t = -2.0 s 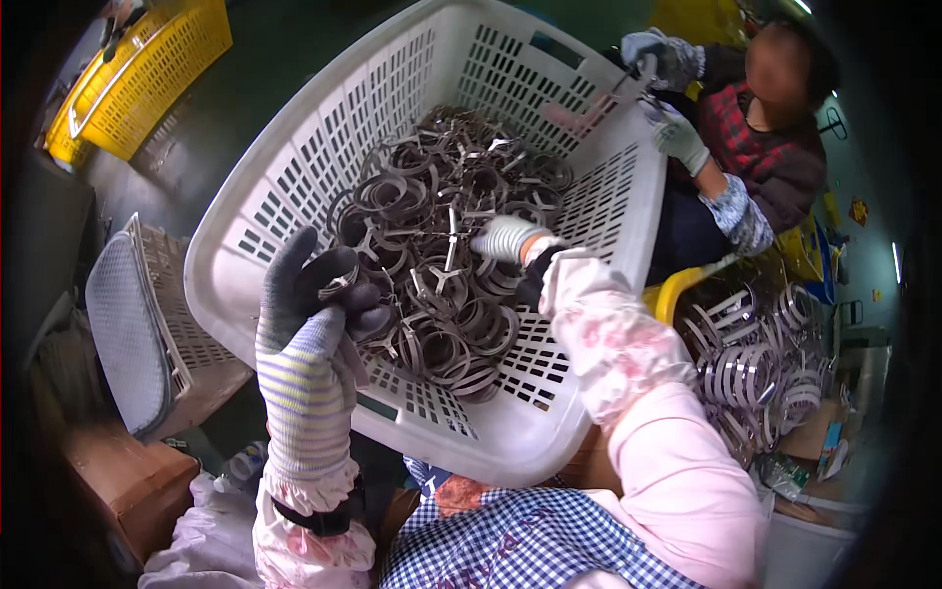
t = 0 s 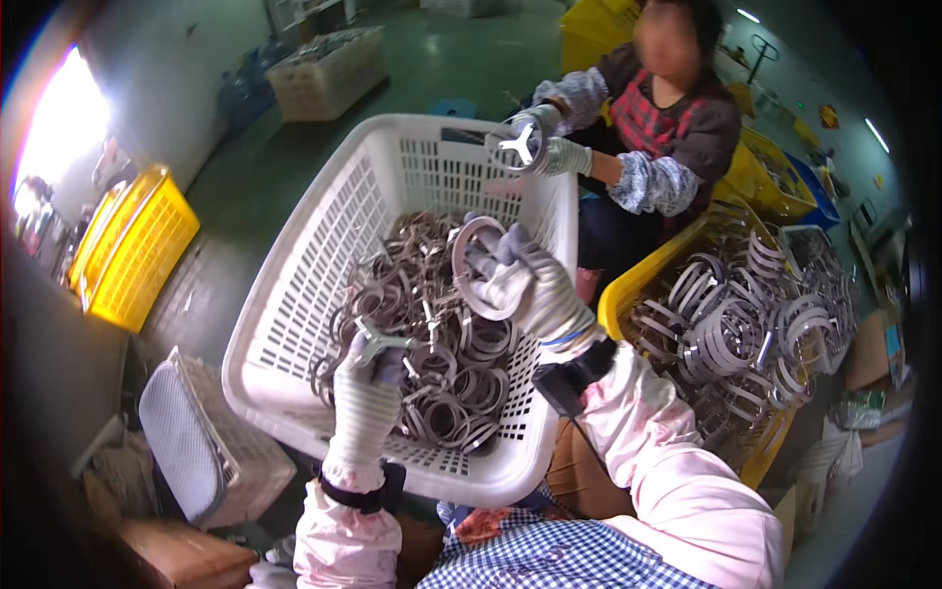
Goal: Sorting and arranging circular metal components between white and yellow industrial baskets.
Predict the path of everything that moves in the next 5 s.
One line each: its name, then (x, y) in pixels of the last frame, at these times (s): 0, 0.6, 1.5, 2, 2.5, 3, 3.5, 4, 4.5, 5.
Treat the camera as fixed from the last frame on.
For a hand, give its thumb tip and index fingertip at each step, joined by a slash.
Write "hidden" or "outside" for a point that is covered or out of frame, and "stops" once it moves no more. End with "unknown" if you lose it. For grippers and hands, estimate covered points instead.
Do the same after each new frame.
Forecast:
three-pronged metal holder: (378, 342) (432, 367) (415, 349) (412, 342) (407, 333) (395, 335) (280, 348) (237, 388) (251, 376) (371, 381)
metal ring: (487, 268) (470, 284) (439, 341) (402, 319) (399, 319) (387, 317) (267, 335) (228, 379) (245, 367) (354, 360)
left hand: (392, 351)/(389, 339) (415, 378)/(405, 352) (437, 380)/(421, 369) (425, 354)/(427, 354) (410, 340)/(421, 346) (373, 340)/(404, 348) (278, 353)/(303, 339) (235, 384)/(255, 366) (250, 364)/(272, 362) (359, 391)/(350, 367)
right hand: (512, 219)/(485, 226) (485, 266)/(461, 252) (458, 379)/(449, 369) (456, 349)/(444, 263) (425, 360)/(417, 306) (428, 345)/(427, 296) (415, 329)/(412, 319) (432, 355)/(421, 341) (425, 347)/(435, 339) (434, 256)/(422, 289)

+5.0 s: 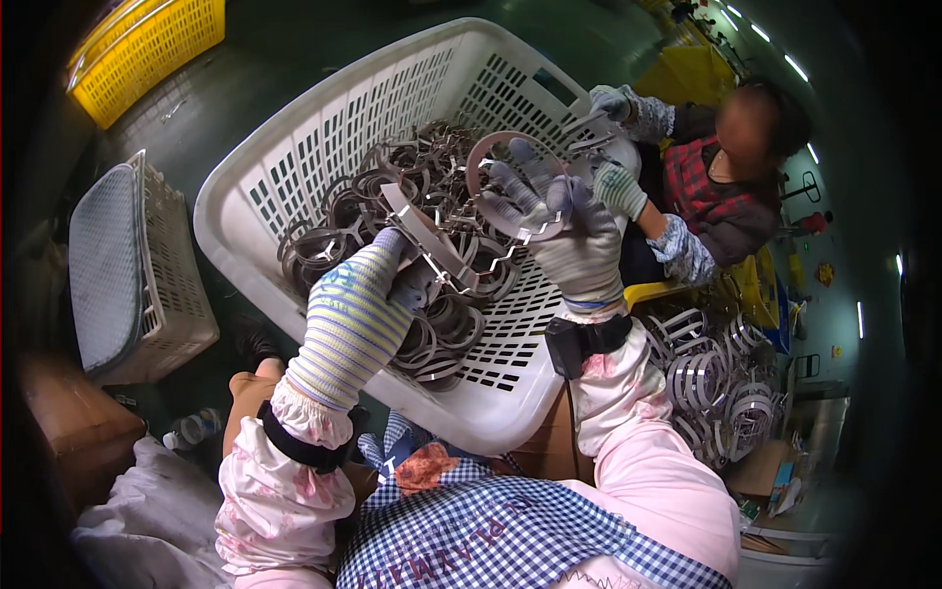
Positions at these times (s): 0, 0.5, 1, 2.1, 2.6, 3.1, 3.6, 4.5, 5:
three-pronged metal holder: (437, 268) (441, 246) (453, 261) (425, 233) (435, 232) (370, 182) (416, 214) (469, 264) (439, 246)
metal ring: (428, 236) (452, 242) (461, 258) (422, 223) (434, 219) (370, 171) (418, 207) (463, 261) (430, 244)
metal ring: (518, 186) (533, 190) (503, 216) (453, 190) (451, 181) (371, 128) (427, 166) (495, 240) (460, 223)
metal ring: hidden hidden hidden hidden hidden hidden hidden (541, 218) (553, 203)
left hand: (415, 273)/(417, 240) (432, 271)/(430, 241) (438, 285)/(444, 256) (434, 259)/(430, 251) (438, 243)/(443, 269) (386, 186)/(411, 208) (429, 236)/(435, 249) (466, 294)/(461, 273) (418, 280)/(415, 261)
right hand: (585, 182)/(565, 203) (603, 195)/(561, 209) (519, 262)/(501, 270) (465, 271)/(476, 190) (482, 254)/(507, 182) (418, 323)/(428, 310) (474, 205)/(468, 197) (588, 224)/(548, 241) (586, 207)/(572, 203)

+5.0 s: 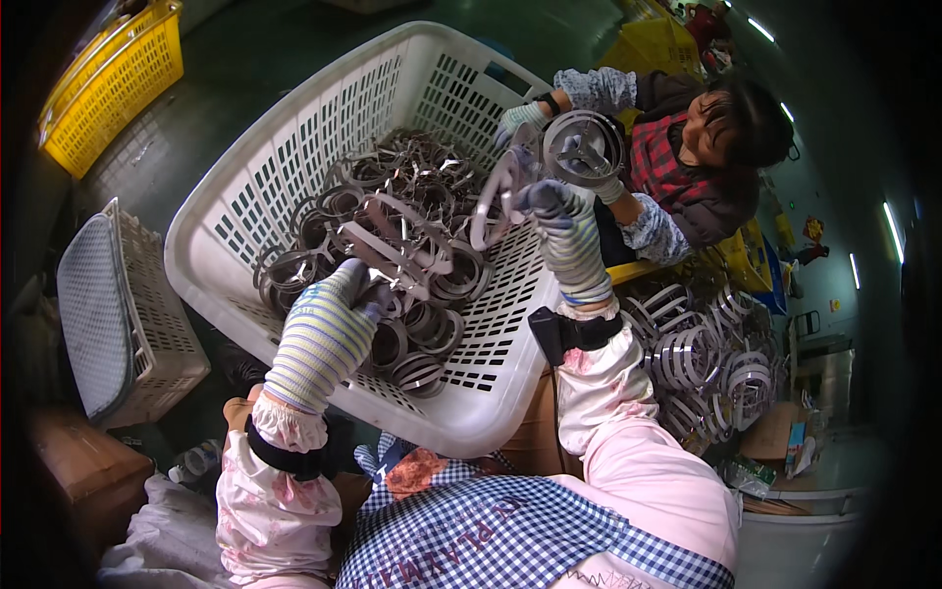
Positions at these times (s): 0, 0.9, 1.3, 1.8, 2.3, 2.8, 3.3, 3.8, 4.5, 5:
three-pronged metal holder: (391, 258) (420, 268) (413, 264) (406, 258) (414, 246) (507, 285) (762, 406) (672, 481) hidden hidden
metal ring: (383, 258) (412, 268) (407, 266) (401, 263) (405, 261) (495, 298) (757, 395) (663, 487) hidden hidden
metal ring: (409, 233) (445, 244) (437, 241) (421, 235) (423, 222) (516, 276) (768, 405) (674, 479) hidden hidden
metal ring: (497, 199) (477, 212) (457, 211) (439, 206) (444, 185) (539, 253) (781, 415) (686, 471) hidden hidden
left hand: (375, 295)/(371, 276) (391, 308)/(401, 282) (400, 303)/(399, 285) (408, 292)/(407, 287) (403, 287)/(393, 312) (410, 313)/(404, 314) (401, 374)/(375, 367) (397, 359)/(367, 351) (417, 393)/(405, 378) (323, 228)/(349, 223)
right hand: (530, 198)/(517, 196) (547, 214)/(488, 195) (502, 227)/(472, 190) (463, 231)/(484, 166) (503, 204)/(486, 194) (631, 296)/(621, 285) (787, 443)/(778, 436) (707, 480)/(704, 477) (728, 434)/(716, 421) (417, 215)/(413, 209)

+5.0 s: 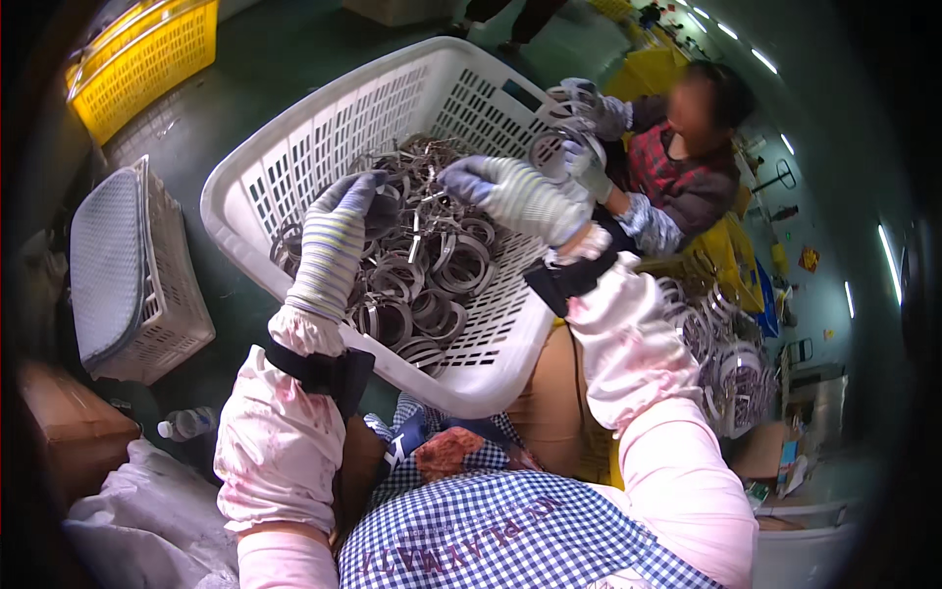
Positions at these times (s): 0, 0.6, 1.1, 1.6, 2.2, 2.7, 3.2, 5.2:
three-pronged metal holder: (386, 191) (397, 176) hidden hidden hidden (406, 200) (447, 225) (439, 240)
metal ring: hidden hidden hidden hidden hidden (412, 180) (456, 199) (463, 207)
left hand: (371, 176)/(391, 179) (395, 182)/(406, 180) (424, 264)/(416, 177) (442, 292)/(452, 196) (401, 160)/(389, 143) (369, 184)/(374, 155) (478, 271)/(438, 180) (438, 258)/(413, 206)
right hand: (450, 180)/(444, 180) (383, 258)/(387, 253) (445, 211)/(442, 219) (479, 202)/(466, 219) (490, 189)/(471, 184) (441, 204)/(429, 200) (491, 188)/(488, 165) (485, 183)/(473, 176)

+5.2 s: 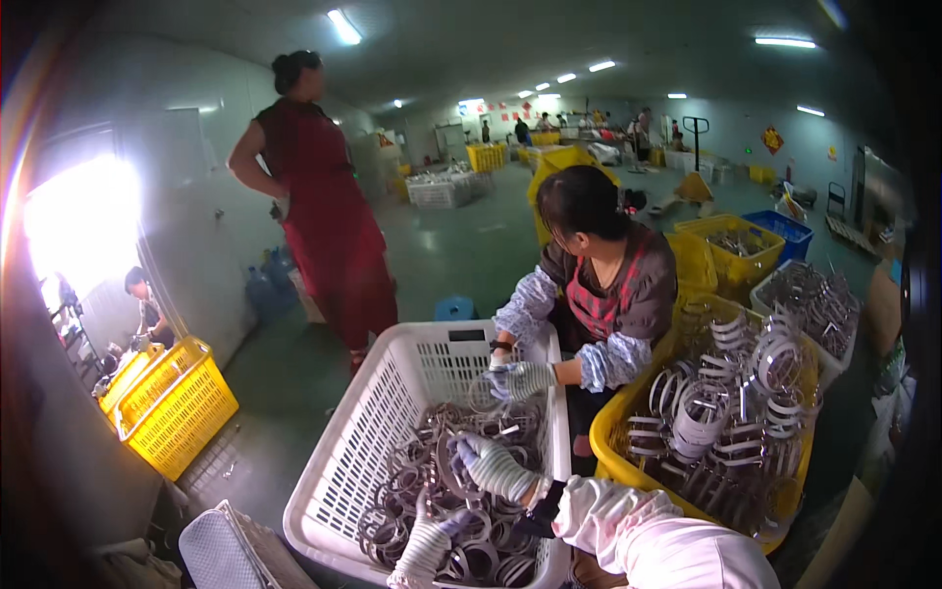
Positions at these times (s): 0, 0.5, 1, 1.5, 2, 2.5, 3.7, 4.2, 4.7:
three-pronged metal holder: (453, 498) (448, 493) (456, 500) (457, 512) hidden hidden (435, 500) (415, 512) (413, 519)
metal ring: (453, 468) (448, 468) (458, 472) (455, 492) (451, 503) (418, 505) (425, 482) (416, 493) (408, 497)
left hand: (455, 512)/(425, 484) (445, 508)/(412, 478) (465, 518)/(421, 482) (474, 518)/(428, 480) (485, 532)/(423, 475) (411, 495)/(396, 485) (413, 499)/(405, 482) (417, 501)/(408, 481) (405, 509)/(409, 489)
right hand: (455, 444)/(446, 444) (453, 445)/(443, 438) (451, 458)/(438, 452) (446, 485)/(433, 472) (452, 498)/(446, 491) (424, 519)/(408, 476) (440, 476)/(429, 466) (429, 493)/(418, 444) (432, 509)/(420, 489)

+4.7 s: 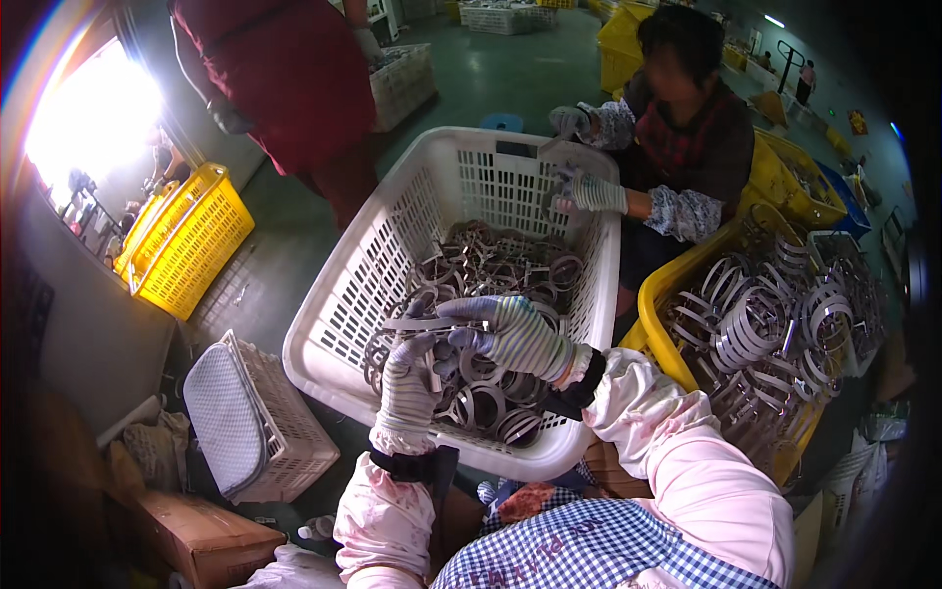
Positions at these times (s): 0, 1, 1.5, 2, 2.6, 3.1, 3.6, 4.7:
three-pronged metal holder: (430, 353) (405, 327) (392, 318) (388, 328) (424, 332) (436, 365) (421, 331) (470, 325)
metal ring: (430, 324) (413, 323) (397, 312) (389, 327) (421, 329) (435, 366) (410, 324) (467, 312)
stack of metal rings: hidden hidden hidden (498, 255) (493, 280) (450, 318) (432, 323) (468, 299)
left hand: (424, 339)/(431, 313) (373, 355)/(377, 331) (354, 349)/(370, 323) (329, 346)/(357, 278) (347, 339)/(390, 274) (383, 338)/(394, 280) (373, 323)/(385, 284) (468, 343)/(445, 276)
right hand: (456, 344)/(446, 316) (495, 356)/(504, 351) (494, 339)/(496, 327) (497, 284)/(479, 273) (463, 310)/(455, 298) (453, 314)/(441, 325) (464, 302)/(451, 299) (481, 281)/(464, 270)

